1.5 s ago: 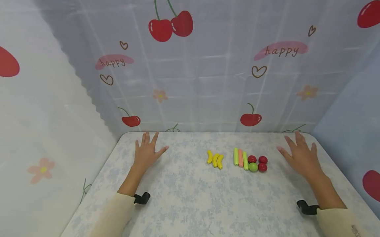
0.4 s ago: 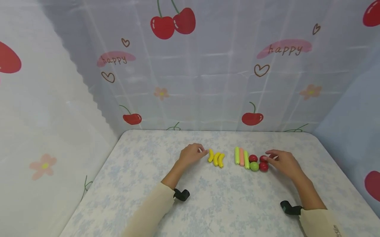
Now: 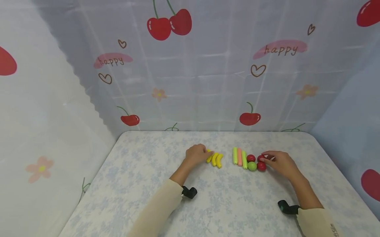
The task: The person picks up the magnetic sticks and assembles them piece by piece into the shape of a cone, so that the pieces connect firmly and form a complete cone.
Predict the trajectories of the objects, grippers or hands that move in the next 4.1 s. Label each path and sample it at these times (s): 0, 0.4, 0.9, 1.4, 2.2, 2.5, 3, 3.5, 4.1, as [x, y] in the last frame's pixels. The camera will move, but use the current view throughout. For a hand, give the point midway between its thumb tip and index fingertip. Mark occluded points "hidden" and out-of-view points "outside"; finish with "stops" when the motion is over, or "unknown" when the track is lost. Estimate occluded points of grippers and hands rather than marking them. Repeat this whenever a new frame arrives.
yellow curved magnetic stick: [210, 157] [209, 156] [208, 153] [204, 152] [201, 160] [203, 167] [206, 174] [210, 180] [213, 186]
red magnetic ball: [261, 159] [262, 159] [263, 158] [263, 159] [264, 152] [258, 151] [243, 154] [227, 166] [220, 172]
left hand: [210, 155] [210, 156] [209, 157] [205, 156] [204, 160] [206, 166] [209, 173] [213, 178] [216, 183]
right hand: [263, 159] [265, 159] [265, 159] [266, 159] [265, 153] [260, 152] [245, 155] [229, 168] [220, 173]

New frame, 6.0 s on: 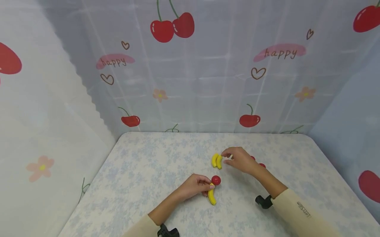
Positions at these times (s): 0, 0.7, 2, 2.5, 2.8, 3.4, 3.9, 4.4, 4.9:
yellow curved magnetic stick: [211, 194] [211, 194] [212, 193] [213, 191] [213, 191] [213, 192] [217, 197] [217, 201] [218, 200]
yellow curved magnetic stick: [218, 162] [219, 163] [224, 162] [223, 168] [224, 169] [223, 170] [220, 174] [217, 176] [216, 174]
red magnetic ball: [216, 180] [216, 179] [214, 178] [212, 176] [212, 175] [212, 176] [212, 183] [209, 188] [208, 187]
right hand: [225, 160] [221, 164] [226, 164] [225, 170] [225, 171] [224, 173] [222, 176] [218, 178] [225, 167]

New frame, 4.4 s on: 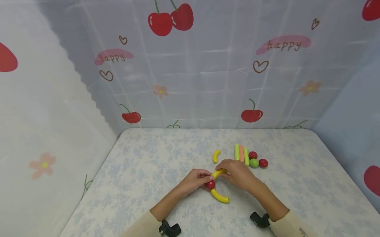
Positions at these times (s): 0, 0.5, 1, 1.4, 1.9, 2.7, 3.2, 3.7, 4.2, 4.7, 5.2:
red magnetic ball: [263, 163] [263, 163] [263, 163] [263, 163] [263, 163] [251, 159] [239, 164] [232, 169] [229, 170] [227, 169] [225, 172]
right hand: [220, 175] [227, 164] [253, 155] [263, 162] [264, 165] [251, 160] [239, 165] [232, 170] [229, 171] [228, 170] [226, 172]

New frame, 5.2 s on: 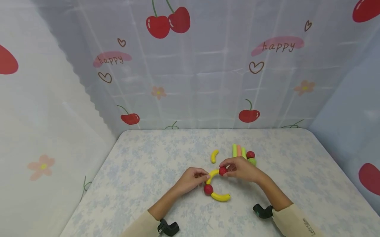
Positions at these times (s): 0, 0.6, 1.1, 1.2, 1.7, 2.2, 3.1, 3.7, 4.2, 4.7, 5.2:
yellow curved magnetic stick: [212, 174] [206, 180] [205, 180] stops
yellow curved magnetic stick: [214, 156] [214, 156] [214, 156] [214, 156] [214, 156] [214, 156] [214, 158] [219, 161] [224, 166] [224, 171] [223, 171]
red magnetic ball: [223, 171] [217, 174] [215, 174] [215, 174] [214, 174] [213, 174] [212, 174] stops
right hand: [223, 172] [217, 174] [217, 174] [217, 174] [217, 174] [221, 165] [215, 159] [217, 163] [222, 167] [221, 172] [220, 173]

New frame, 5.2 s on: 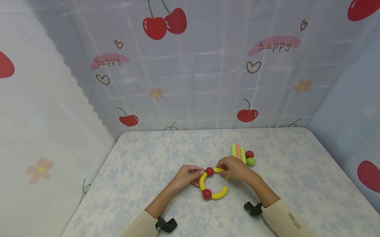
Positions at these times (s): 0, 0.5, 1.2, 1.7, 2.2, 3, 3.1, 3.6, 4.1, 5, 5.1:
yellow curved magnetic stick: [221, 195] [228, 197] [228, 197] [227, 197] [230, 190] [230, 184] stops
yellow curved magnetic stick: [202, 181] [205, 192] [205, 192] [205, 192] [211, 199] [216, 202] stops
yellow curved magnetic stick: [222, 171] [219, 174] [219, 173] [220, 173] [211, 173] [204, 178] stops
red magnetic ball: [207, 194] [216, 202] [216, 202] [215, 202] [225, 201] [229, 196] stops
red magnetic ball: [210, 171] [208, 178] [208, 178] [208, 179] [205, 184] [204, 192] stops
left hand: [206, 172] [208, 174] [214, 168] [221, 173] [214, 175] [209, 178] stops
right hand: [220, 172] [217, 175] [231, 177] [232, 196] [231, 188] [229, 182] [229, 181] [236, 168] [251, 160] [251, 168] [250, 167]

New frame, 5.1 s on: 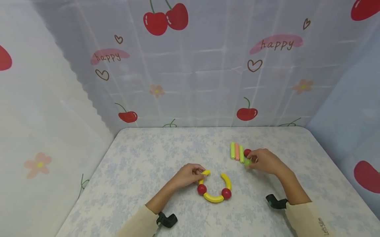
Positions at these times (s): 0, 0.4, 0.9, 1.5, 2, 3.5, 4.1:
green magnetic ball: [248, 163] [237, 162] [225, 167] [215, 169] stops
right hand: [249, 166] [239, 164] [226, 169] [218, 170] [217, 169] [226, 177] [225, 177]

